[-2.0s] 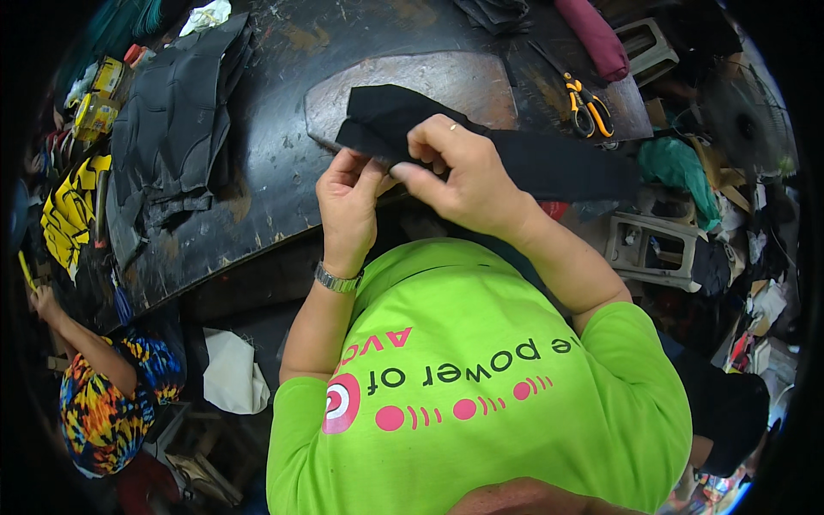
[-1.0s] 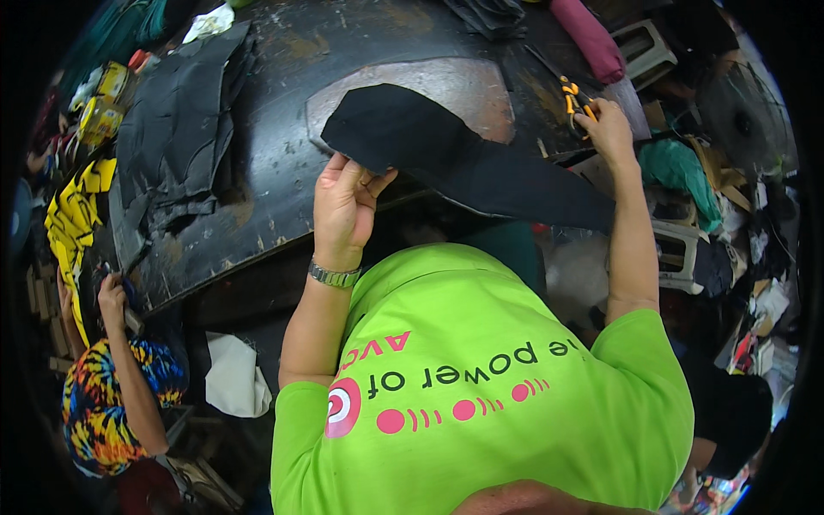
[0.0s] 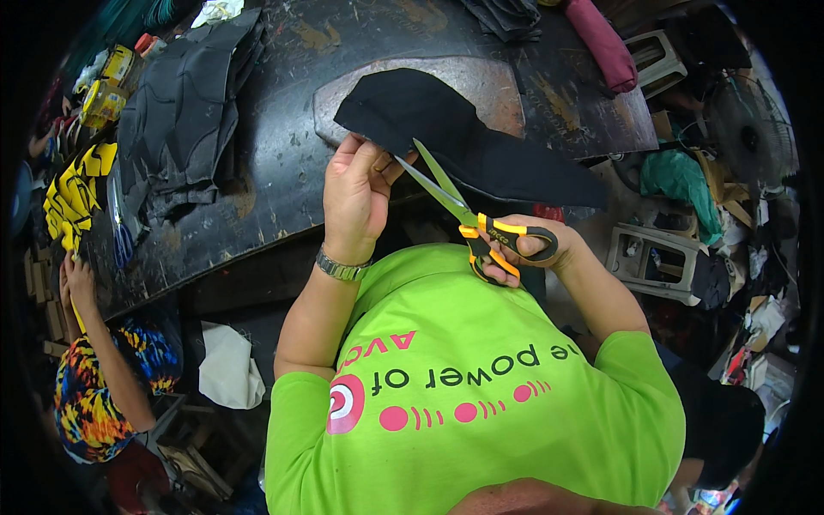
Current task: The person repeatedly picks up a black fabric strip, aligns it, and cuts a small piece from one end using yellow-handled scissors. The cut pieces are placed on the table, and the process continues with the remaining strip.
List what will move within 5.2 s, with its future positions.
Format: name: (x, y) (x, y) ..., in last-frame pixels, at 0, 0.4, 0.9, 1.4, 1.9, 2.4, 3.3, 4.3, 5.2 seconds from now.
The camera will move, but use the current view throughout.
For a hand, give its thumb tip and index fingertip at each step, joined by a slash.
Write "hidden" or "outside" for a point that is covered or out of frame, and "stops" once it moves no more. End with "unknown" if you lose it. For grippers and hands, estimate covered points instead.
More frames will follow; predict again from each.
yellow-handled scissors: (471, 221) (473, 212) (459, 210) (457, 216) (449, 212) (445, 215) (445, 205) (452, 216) (463, 224)
curved black fabric piece: (466, 144) (473, 148) (477, 154) (479, 163) (477, 164) (478, 170) (476, 152) (458, 163) (471, 176)
left hand: (373, 135)/(380, 123) (378, 140)/(387, 128) (382, 154)/(395, 137) (378, 152)/(391, 135) (372, 152)/(386, 136) (371, 152)/(386, 133) (376, 150)/(385, 130) (386, 163)/(395, 140) (392, 165)/(393, 140)
right hand: (523, 245)/(466, 246) (527, 226)/(464, 232) (512, 225)/(453, 229) (498, 232)/(452, 237) (498, 228)/(456, 243) (483, 239)/(452, 246) (494, 229)/(454, 235) (500, 240)/(459, 250) (511, 243)/(478, 265)

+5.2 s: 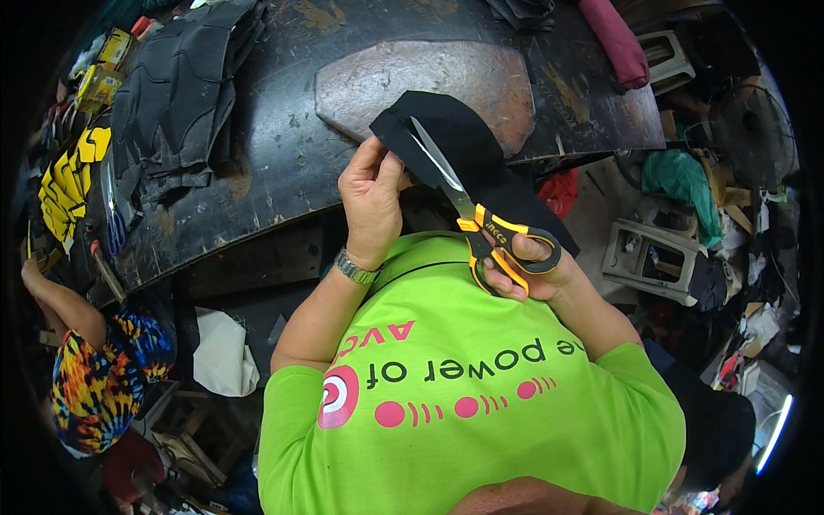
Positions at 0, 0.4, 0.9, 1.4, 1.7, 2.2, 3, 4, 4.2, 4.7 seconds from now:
yellow-handled scissors: (470, 214) (467, 207) (514, 113) (488, 94) (492, 95) (463, 177) (458, 216) (433, 197) (435, 197) (562, 113)
curved black fabric piece: (479, 165) (481, 166) (477, 178) (467, 196) (466, 198) (443, 171) (461, 161) (465, 164) (464, 162) (465, 174)
left hand: (396, 150)/(399, 124) (392, 146)/(399, 124) (438, 166)/(438, 139) (436, 168)/(435, 144) (428, 162)/(433, 151) (382, 148)/(396, 135) (359, 140)/(377, 128) (375, 147)/(387, 129) (376, 147)/(388, 130) (384, 138)/(394, 128)
right hand: (519, 236)/(483, 257) (514, 233)/(468, 237) (474, 197)/(508, 157) (453, 151)/(467, 116) (456, 151)/(471, 123) (504, 227)/(459, 207) (500, 245)/(458, 242) (476, 226)/(448, 234) (476, 227)/(452, 234) (566, 152)/(582, 152)

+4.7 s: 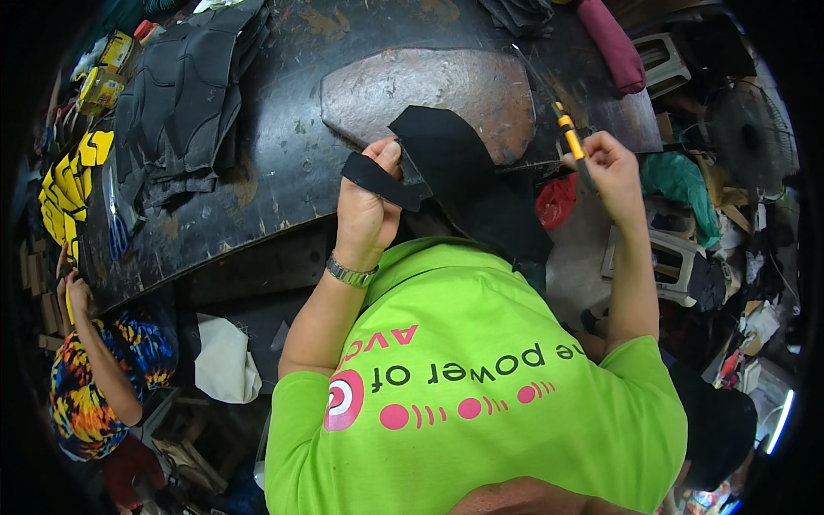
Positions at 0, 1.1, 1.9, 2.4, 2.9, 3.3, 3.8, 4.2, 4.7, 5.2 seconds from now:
yellow-handled scissors: (564, 120) (594, 103) stops
curved black fabric piece: (470, 180) (496, 194) outside outside (346, 150) (400, 148) outside outside outside outside
small black fabric offcut: (380, 182) (358, 192) hidden hidden (254, 129) (235, 143) (291, 177) (296, 172) (302, 176) hidden
left hand: (390, 144)/(399, 135) (366, 135)/(366, 123) (352, 160)/(349, 157) (354, 161)/(352, 158) (223, 149)/(253, 121) (237, 156)/(233, 143) (286, 181)/(282, 168) (291, 178)/(289, 165) (300, 177)/(297, 166) (224, 173)/(210, 135)
right hand: (567, 157)/(582, 157) (549, 221)/(476, 193) outside outside (468, 173)/(415, 136) (491, 186)/(440, 150) outside outside (435, 24)/outside (461, 140)/(458, 110)

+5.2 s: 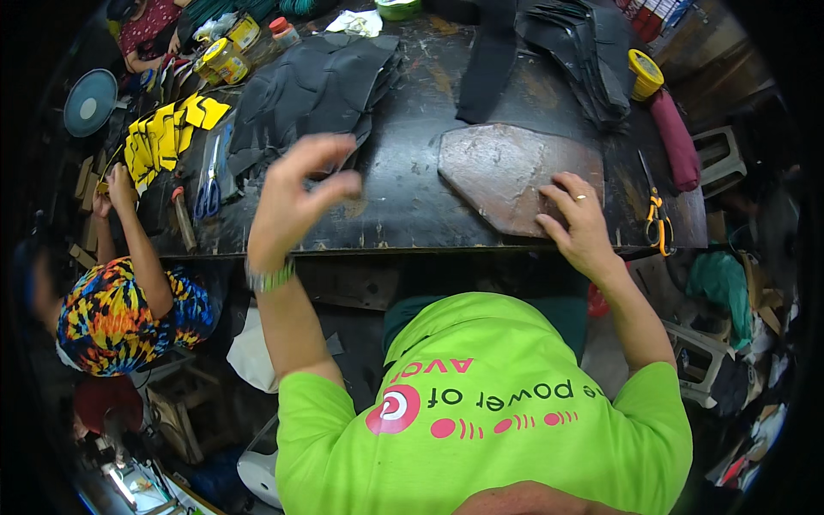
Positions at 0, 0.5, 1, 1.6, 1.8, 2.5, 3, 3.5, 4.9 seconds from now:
curved black fabric piece: (491, 58) (491, 58) (499, 31) (530, 53) (534, 57) (563, 120) stops
curved black fabric piece: hidden hidden hidden hidden hidden (447, 55) (488, 152) (470, 144) (473, 148)
left hand: (353, 187)/(346, 151) (446, 178)/(440, 153) (449, 182)/(443, 156) (447, 180)/(442, 158) (434, 172)/(433, 158) (403, 103)/(416, 83) (452, 193)/(455, 184) (492, 239)/(498, 254) (501, 239)/(509, 250)
right hand: (546, 217)/(550, 191) (449, 103)/(466, 67) (483, 92)/(482, 76) (552, 82)/(549, 73) (558, 89)/(558, 82) (537, 169)/(492, 189) (533, 214)/(518, 179) (504, 260)/(518, 240) (521, 239)/(529, 234)

